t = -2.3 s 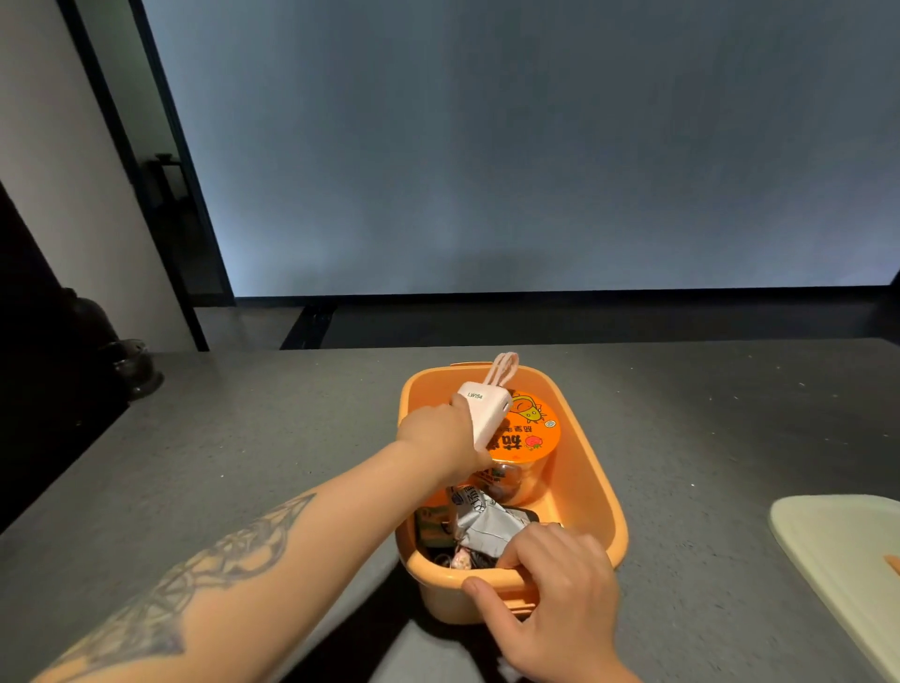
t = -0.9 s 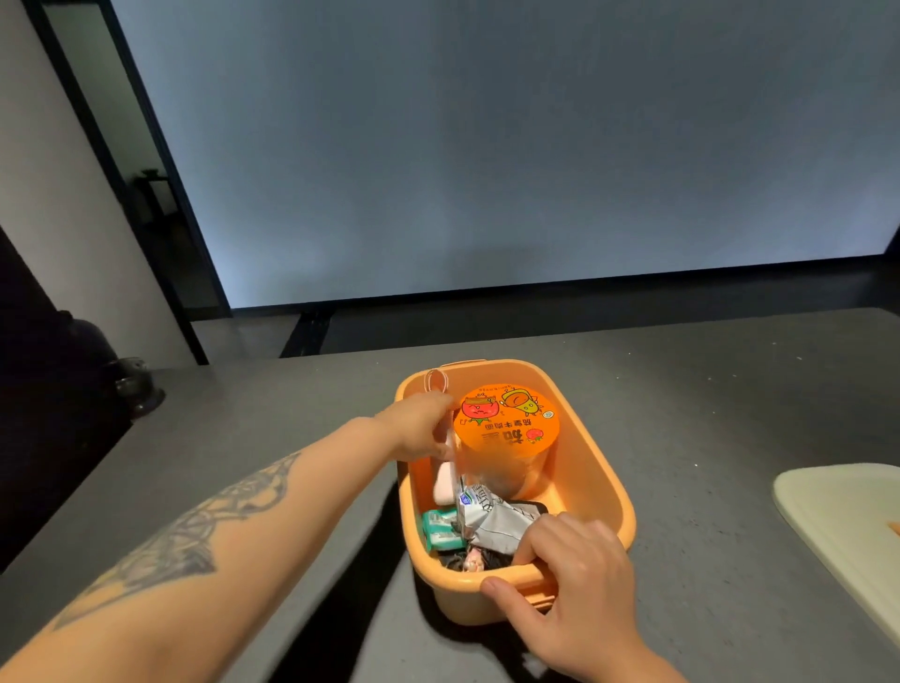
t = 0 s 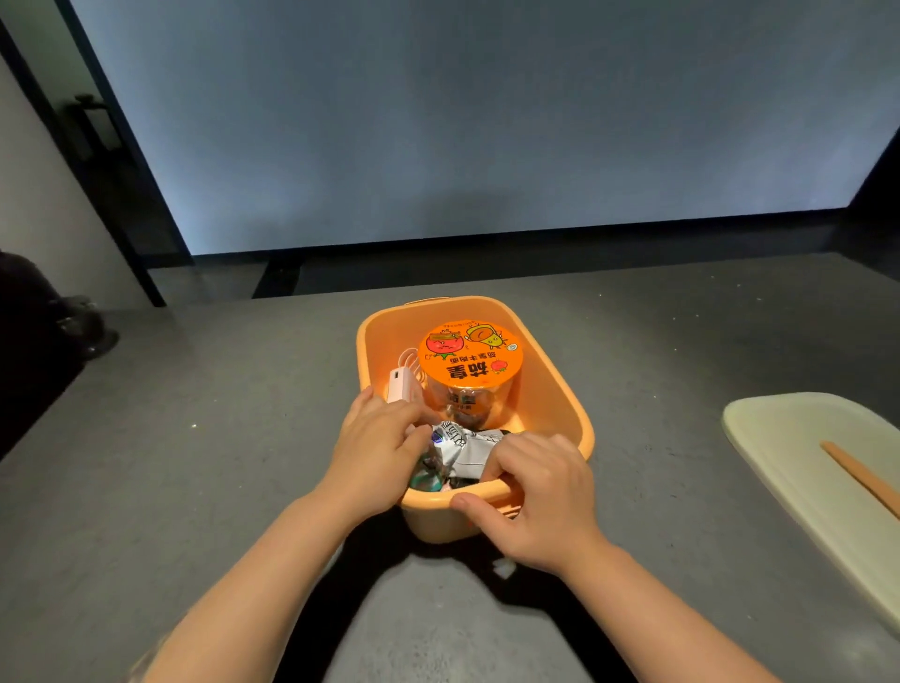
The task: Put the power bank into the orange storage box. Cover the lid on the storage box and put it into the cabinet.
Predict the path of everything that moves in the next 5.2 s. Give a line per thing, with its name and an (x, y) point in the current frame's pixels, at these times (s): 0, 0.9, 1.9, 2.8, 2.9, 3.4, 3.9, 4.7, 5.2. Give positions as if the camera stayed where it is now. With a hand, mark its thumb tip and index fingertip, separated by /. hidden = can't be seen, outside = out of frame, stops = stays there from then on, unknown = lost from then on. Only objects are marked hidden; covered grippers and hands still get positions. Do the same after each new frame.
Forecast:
orange storage box: (471, 411) (454, 453) (504, 526) (505, 631) stops
cream lid with orange handle: (837, 479) (837, 479) (837, 479) outside outside outside outside (834, 595) (679, 677)
left hand: (425, 416)/(443, 418) (430, 508)/(453, 508) (535, 617)/(508, 546) outside outside outside outside/(887, 559) (484, 514)/(436, 454) (393, 606)/(355, 548)
right hand: (450, 489)/(497, 486) (490, 509)/(544, 530) (718, 542)/(655, 506) outside outside outside outside (768, 509)/(802, 446) (673, 556)/(696, 479)

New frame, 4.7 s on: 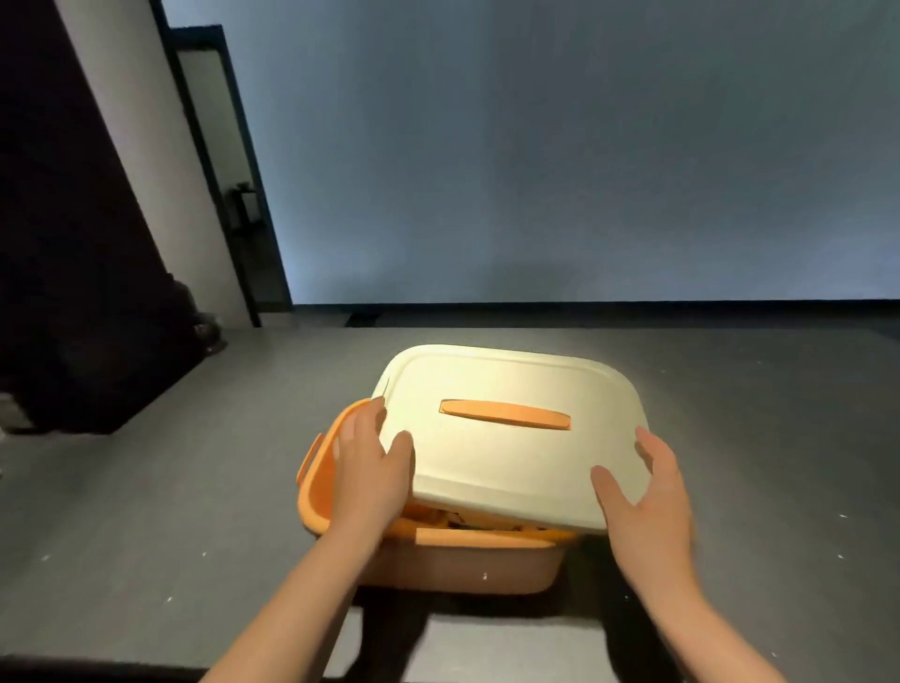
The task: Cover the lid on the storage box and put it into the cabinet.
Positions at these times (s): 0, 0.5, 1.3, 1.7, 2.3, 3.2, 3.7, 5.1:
orange storage box: (443, 542) (443, 542) (443, 542) (443, 542) (443, 542) (443, 542) (443, 542) (451, 573)
cream lid with orange handle: (506, 425) (448, 461) (471, 464) (474, 465) (476, 466) (458, 463) (430, 466) (459, 465)
left hand: (399, 430)/(381, 394) (340, 486)/(327, 452) (320, 463)/(303, 445) (323, 459)/(329, 430) (329, 450)/(336, 424) (417, 455)/(419, 417) (548, 463)/(559, 429) (360, 445)/(354, 415)
right hand: (597, 460)/(637, 425) (525, 483)/(562, 443) (349, 469)/(361, 430) (348, 468)/(359, 429) (349, 469)/(361, 429) (437, 465)/(436, 429) (556, 490)/(555, 497) (530, 456)/(564, 431)

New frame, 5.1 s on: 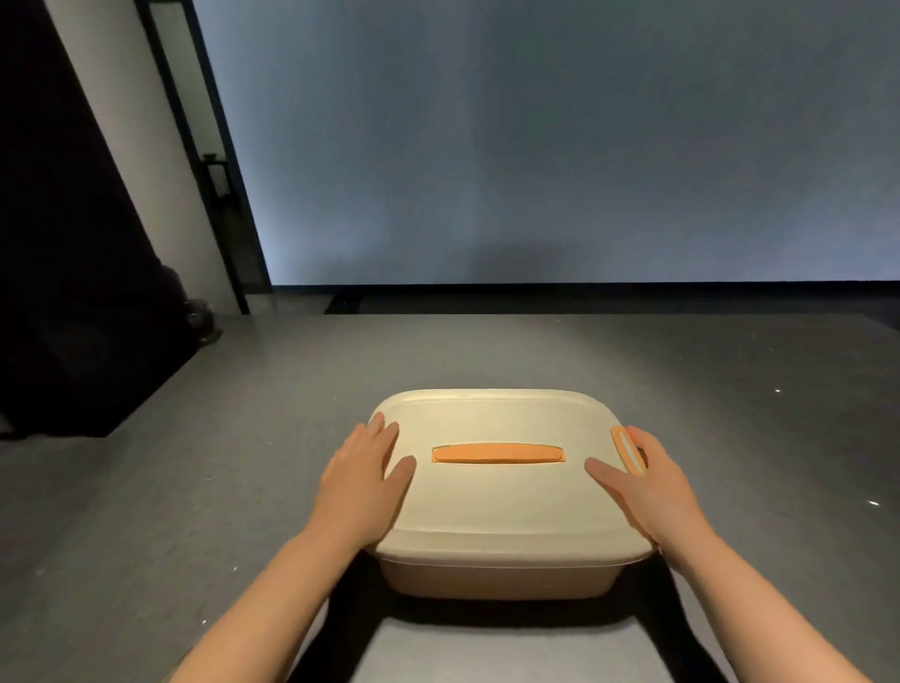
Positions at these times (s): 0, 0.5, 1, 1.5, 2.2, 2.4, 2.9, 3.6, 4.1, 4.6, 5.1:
orange storage box: (499, 577) (474, 601) (350, 620) outside hidden hidden hidden hidden hidden hidden hidden
cream lid with orange handle: (499, 465) (463, 481) (283, 510) outside hidden hidden hidden hidden hidden hidden hidden
left hand: (407, 452)/(394, 417) (381, 493)/(347, 440) (164, 561)/(87, 506) unknown
right hand: (588, 459)/(617, 430) (547, 485)/(583, 439) (383, 488)/(404, 434) outside unknown

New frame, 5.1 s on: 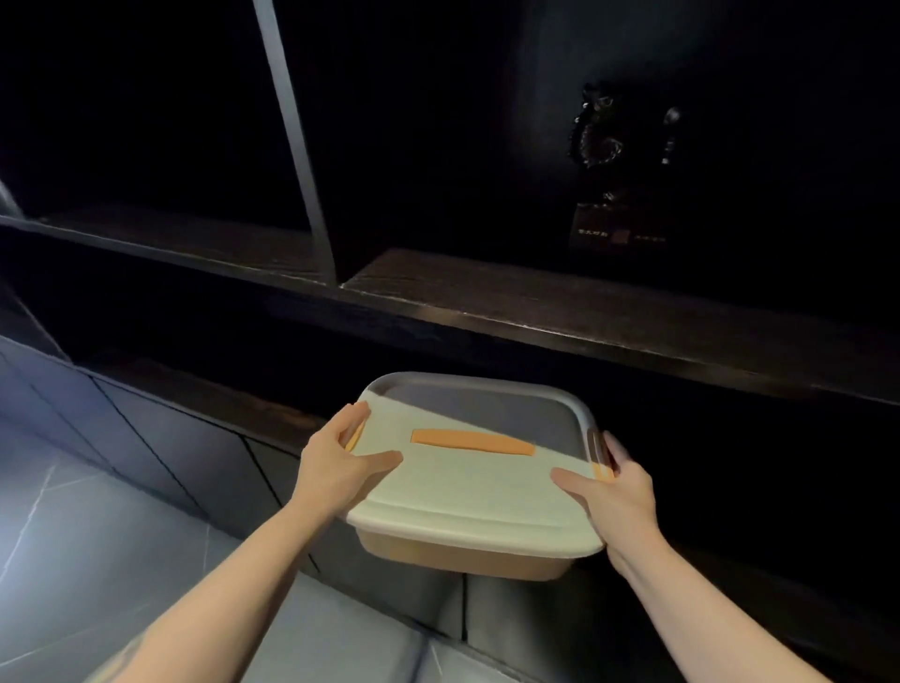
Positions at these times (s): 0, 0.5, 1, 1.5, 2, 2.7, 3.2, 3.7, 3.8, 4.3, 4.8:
orange storage box: (461, 556) (455, 510) (465, 499) (464, 492) (465, 480) stops
cream lid with orange handle: (474, 453) (473, 421) (474, 411) stops
left hand: (400, 456)/(365, 404) (394, 409)/(376, 377) (414, 458)/(435, 443) (418, 450)/(436, 434) (412, 462)/(429, 426) outside/(363, 648) (218, 614)/(248, 575) (157, 555)/(182, 524) (151, 530)/(174, 501) (140, 463)/(167, 443) (136, 471)/(164, 455)
right hand: (549, 475)/(603, 431) (536, 448)/(565, 445) (483, 476)/(501, 449) (482, 469)/(504, 443) (492, 524)/(505, 459) outside (314, 665)/(340, 591) (260, 567)/(286, 521) (252, 546)/(278, 504) (203, 475)/(234, 439) (204, 482)/(245, 430)

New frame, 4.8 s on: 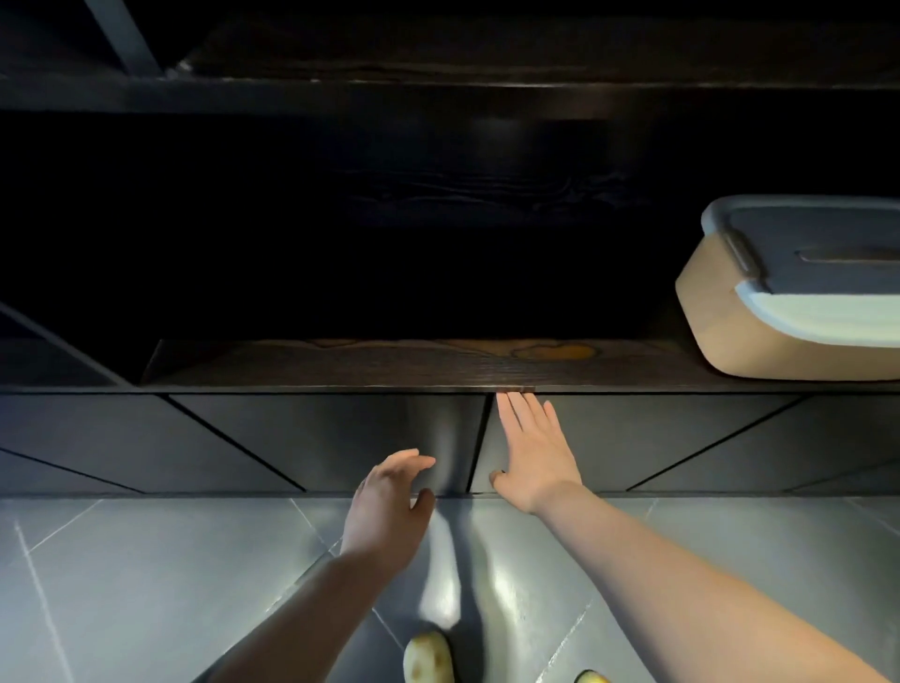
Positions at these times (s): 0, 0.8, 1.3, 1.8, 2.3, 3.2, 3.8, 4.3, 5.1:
black cabinet door: (802, 448) (802, 448) (802, 448) (802, 448) (818, 442) (820, 458) outside outside outside
left hand: (424, 487)/(432, 453) (536, 469)/(542, 438) (803, 470)/(796, 435) (815, 448)/(801, 418) (807, 458)/(797, 429) (835, 493)/(821, 460) outside outside outside
right hand: (490, 463)/(502, 385) (611, 505)/(634, 425) (883, 500)/(887, 428) (842, 452)/(840, 387) (833, 463)/(832, 386) (889, 499)/(865, 436) outside outside outside

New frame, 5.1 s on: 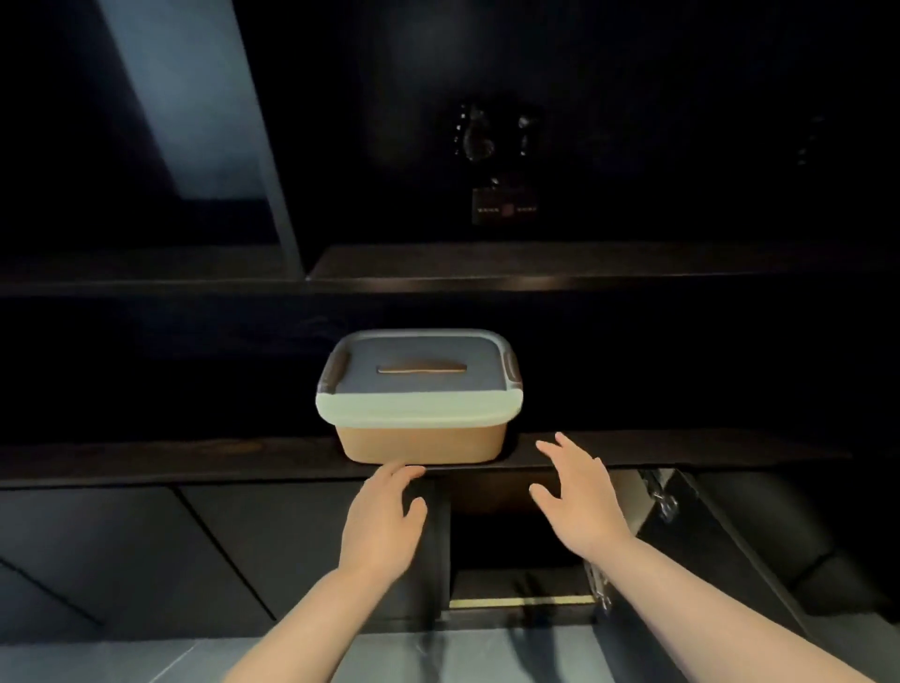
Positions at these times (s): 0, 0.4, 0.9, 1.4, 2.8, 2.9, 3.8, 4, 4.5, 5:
orange storage box: (422, 442) (417, 445) (412, 454) (485, 535) (530, 611) (526, 605) (514, 573) (514, 564) (532, 532) (532, 532)
cream lid with orange handle: (420, 375) (418, 374) (422, 383) (498, 492) (536, 582) (532, 579) (515, 554) (516, 548) (532, 518) (532, 518)
left hand: (418, 495)/(425, 461) (346, 403)/(341, 389) (353, 401)/(345, 406) (413, 504)/(399, 454) (497, 581)/(473, 561) (500, 585)/(470, 559) (511, 584)/(521, 563) (502, 587)/(519, 563) (502, 588)/(505, 568) (604, 525)/(605, 497)
right hand: (531, 482)/(535, 437) (491, 396)/(522, 387) (504, 397)/(525, 395) (596, 565)/(607, 531) (583, 641)/(589, 624) (578, 632)/(584, 611) (525, 582)/(526, 559) (523, 586)/(526, 558) (555, 609)/(565, 578) (709, 582)/(722, 534)

